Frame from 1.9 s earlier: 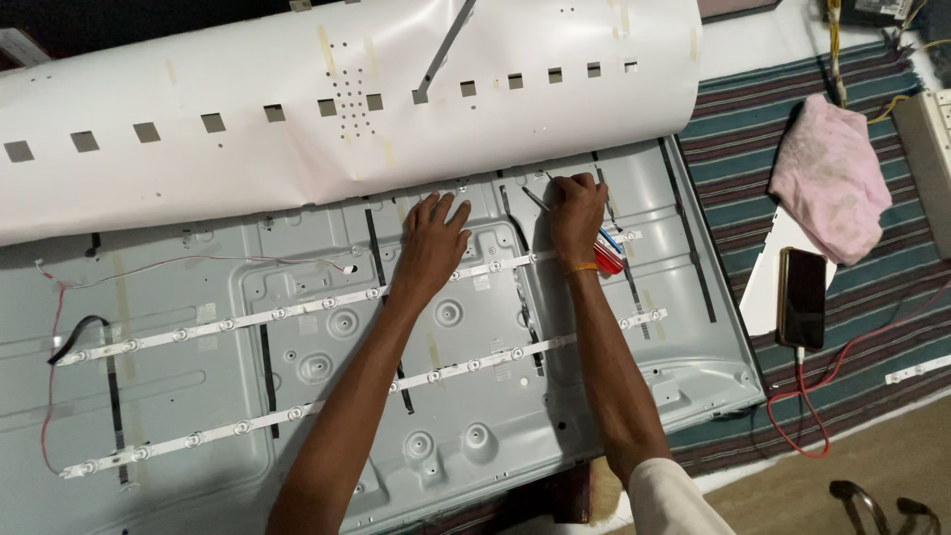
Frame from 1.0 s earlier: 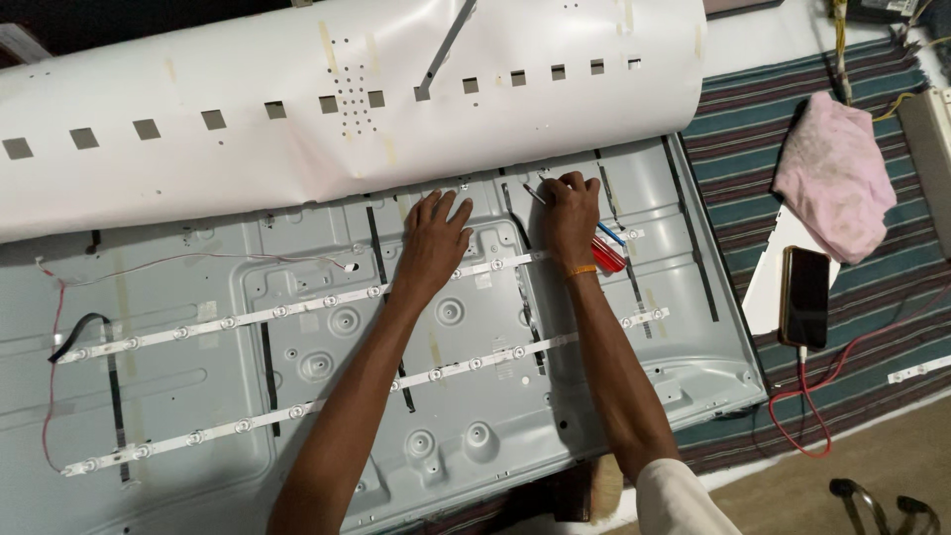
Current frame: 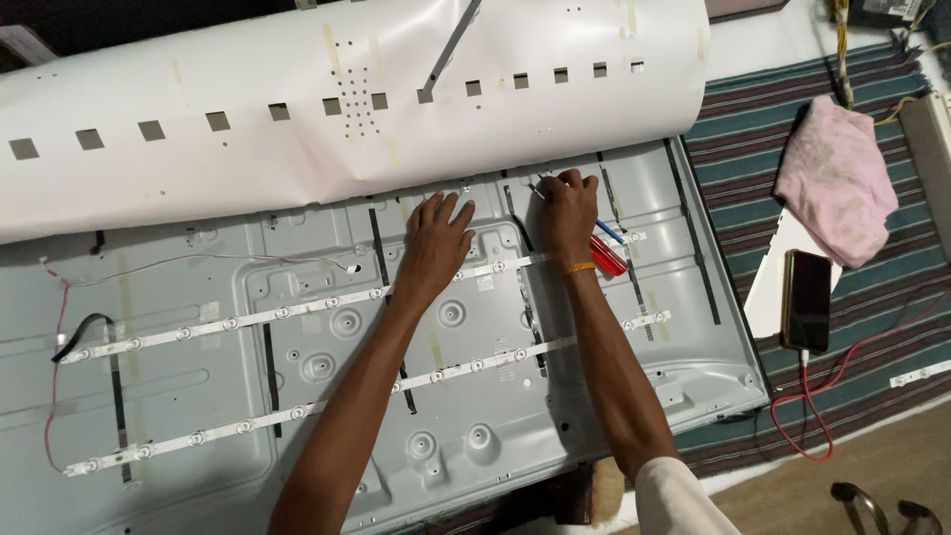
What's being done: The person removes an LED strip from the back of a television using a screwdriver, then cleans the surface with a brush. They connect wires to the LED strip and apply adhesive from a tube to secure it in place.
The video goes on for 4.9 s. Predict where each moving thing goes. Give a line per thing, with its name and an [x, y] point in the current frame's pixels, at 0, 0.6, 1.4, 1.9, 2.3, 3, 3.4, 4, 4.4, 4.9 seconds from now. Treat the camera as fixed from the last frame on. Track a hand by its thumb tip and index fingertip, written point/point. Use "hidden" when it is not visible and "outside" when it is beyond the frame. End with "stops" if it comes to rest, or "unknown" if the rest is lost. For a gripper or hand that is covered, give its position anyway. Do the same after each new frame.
thin blue tool: [602, 227] [603, 231] [604, 233] [708, 283] [800, 326] [758, 328] [758, 328] [758, 328] hidden hidden
wide paintbrush with dark red handle: [591, 492] [591, 492] [591, 492] [591, 492] [591, 492] [568, 487] outside [360, 268] [281, 236] [202, 196]
curled white reflector sheet: [361, 111] [361, 111] [361, 111] [361, 111] [361, 111] [361, 111] [361, 111] [361, 111] [381, 90] [334, 113]
left hand: [471, 234]/[470, 205] [471, 233]/[470, 204] [471, 230]/[470, 202] [466, 243]/[462, 214] [440, 417]/[439, 394] [498, 477]/[505, 445] outside/[527, 522] [48, 324]/outside [51, 178]/outside [42, 156]/outside
right hand: [556, 190]/[547, 184] [553, 191]/[546, 182] [556, 192]/[549, 182] [696, 267]/[703, 255] [797, 323]/[808, 311] [562, 519]/[547, 489] outside/[557, 491] [360, 260]/[368, 229] [296, 227]/[287, 207] [238, 195]/[225, 171]

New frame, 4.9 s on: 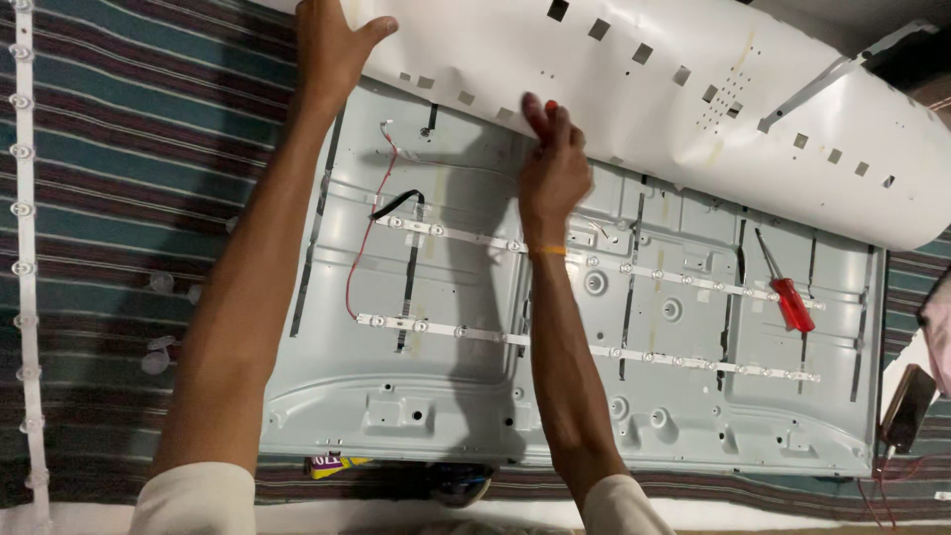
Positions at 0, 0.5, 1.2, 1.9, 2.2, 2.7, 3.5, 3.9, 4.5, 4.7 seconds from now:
wide paintbrush with dark red handle: [548, 125] [553, 135] [289, 134] [300, 412] [252, 261] [612, 184] [515, 146] [169, 155] [317, 164] [237, 183]
curled white reflector sheet: [661, 97] [657, 85] [608, 102] stops
left hand: [400, 19]/outside outside [247, 161]/[283, 163] [210, 213]/[301, 203] [205, 229]/[286, 214] [288, 201]/[310, 186] [288, 206]/[310, 189] [269, 195]/[260, 163] [277, 198]/[299, 191] [266, 189]/[255, 151]
right hand: [540, 130]/[540, 104] [547, 139]/[552, 133] [295, 156]/[303, 95] [311, 432]/[285, 399] [259, 284]/[245, 231] [602, 182]/[606, 165] [498, 137]/[522, 112] [186, 177]/[188, 125] [294, 189]/[302, 142] [246, 226]/[250, 168]

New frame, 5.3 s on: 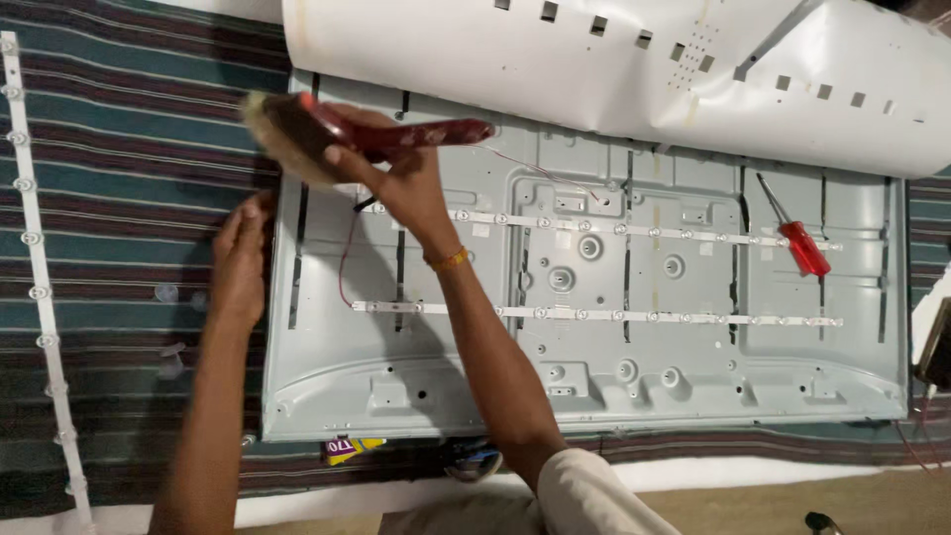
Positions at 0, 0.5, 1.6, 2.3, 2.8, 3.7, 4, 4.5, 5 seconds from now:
red-handled screwdriver: [794, 233] [794, 233] [757, 236] [942, 274] stops
wide paintbrush with dark red handle: [339, 138] [747, 196] [943, 366] [934, 379] [782, 243] [723, 198] [871, 205] [814, 179] [743, 160]
curled white reflector sheet: [639, 67] [639, 67] [639, 67] [639, 67] [636, 74] [637, 79] [641, 68] [665, 72] [663, 70]
left hand: [251, 209]/[264, 197] [211, 278]/[222, 261] [735, 224]/[754, 220] [880, 194]/[938, 171] [635, 130]/[688, 72] [636, 124]/[680, 60] [633, 126]/[678, 63] [637, 125]/[672, 65] [621, 127]/[652, 71]
right hand: [354, 166]/[356, 127] [743, 178]/[773, 185] [947, 357]/outside [949, 389]/[942, 380] [789, 244]/[783, 222] [717, 207]/[721, 176] [861, 182]/[867, 180] [814, 173]/[811, 174] [759, 149]/[759, 134]

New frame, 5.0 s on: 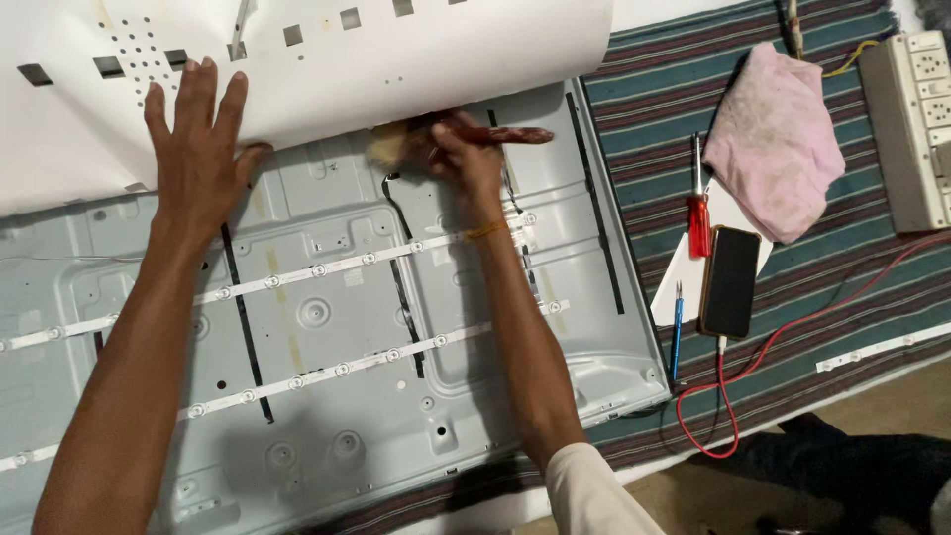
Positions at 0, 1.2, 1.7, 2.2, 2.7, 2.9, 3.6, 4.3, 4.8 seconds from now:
wide paintbrush with dark red handle: [438, 141] [414, 185] [462, 182] [425, 173] [466, 150] [706, 108] [605, 214] [600, 213] [432, 268]
curled white reflector sheet: [275, 77] [281, 74] [259, 80] [250, 88] [275, 83] [274, 82] [280, 80] [259, 98] [226, 79]
left hand: [268, 154]/[237, 87] [276, 160]/[241, 92] [279, 166]/[246, 90] [280, 170]/[245, 94] [272, 164]/[235, 100] [273, 166]/[238, 102] [274, 168]/[237, 102] [273, 166]/[243, 103] [279, 195]/[251, 139]
right hand: [436, 126]/[451, 104] [410, 196]/[412, 155] [447, 197]/[459, 151] [430, 181]/[436, 148] [469, 154]/[477, 122] [681, 93]/[714, 69] [610, 210]/[614, 170] [603, 214]/[611, 178] [426, 281]/[433, 241]

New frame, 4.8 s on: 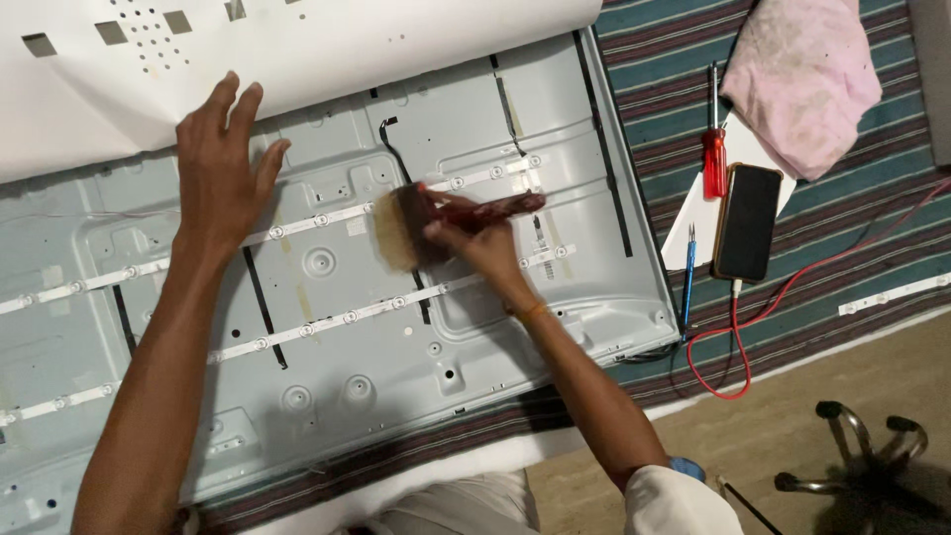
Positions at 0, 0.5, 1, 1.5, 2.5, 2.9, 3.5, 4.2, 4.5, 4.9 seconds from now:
wide paintbrush with dark red handle: [437, 220] [487, 143] [864, 34] [728, 99] [706, 99] stops
yellow adhesive tube: hidden hidden hidden outside outside outside outside [54, 510] outside outside
left hand: [284, 151]/[254, 94] [272, 164]/[245, 122] [222, 249]/[194, 212] [197, 340]/[189, 317] [209, 491]/[183, 479] [212, 461]/[189, 441] [181, 446]/[170, 434] [107, 487]/[71, 476] outside outside
right hand: [430, 232]/[437, 193] [469, 150]/[482, 102] [784, 43]/[824, 29] [745, 91]/[758, 85] outside outside [396, 186]/[402, 173] [225, 477]/[211, 472] outside outside/[126, 496]

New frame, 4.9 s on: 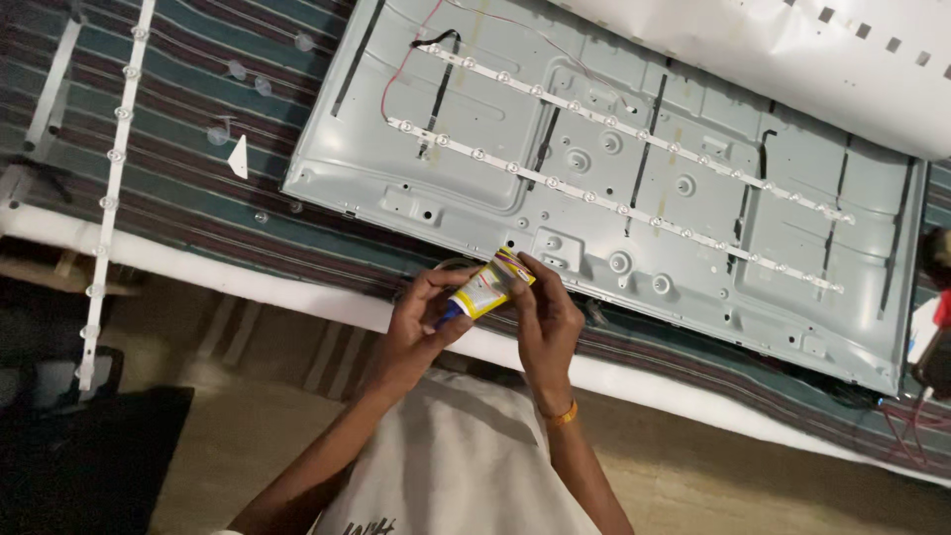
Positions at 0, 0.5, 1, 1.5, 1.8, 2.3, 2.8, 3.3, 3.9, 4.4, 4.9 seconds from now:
yellow adhesive tube: [490, 285] [494, 369] [496, 393] [473, 365] [491, 336] [550, 274] [513, 220] [486, 179] [520, 25] [501, 16] [499, 15]
blue tube cap: [446, 315] [479, 427] [483, 452] [455, 409] [470, 360] [499, 267] [469, 212] [436, 152] hidden hidden hidden
curled white reflector sheet: [802, 52] [802, 52] [802, 52] [802, 52] [802, 52] [802, 52] [802, 52] [802, 52] [802, 52] outside outside
left hand: [474, 319]/[468, 275] [502, 325]/[502, 319] [495, 358]/[502, 340] [484, 321]/[476, 300] [496, 339]/[504, 302] [501, 277]/[503, 253] [476, 219]/[469, 218] [454, 177]/[451, 173] outside outside outside
right hand: [517, 280]/[519, 255] [516, 332]/[534, 305] [515, 370]/[510, 322] [501, 343]/[491, 311] [499, 344]/[510, 293] [563, 284]/[558, 259] [528, 232]/[529, 209] [499, 202]/[500, 183] [526, 44]/[528, 32] [510, 35]/[515, 19] [509, 34]/[514, 23]

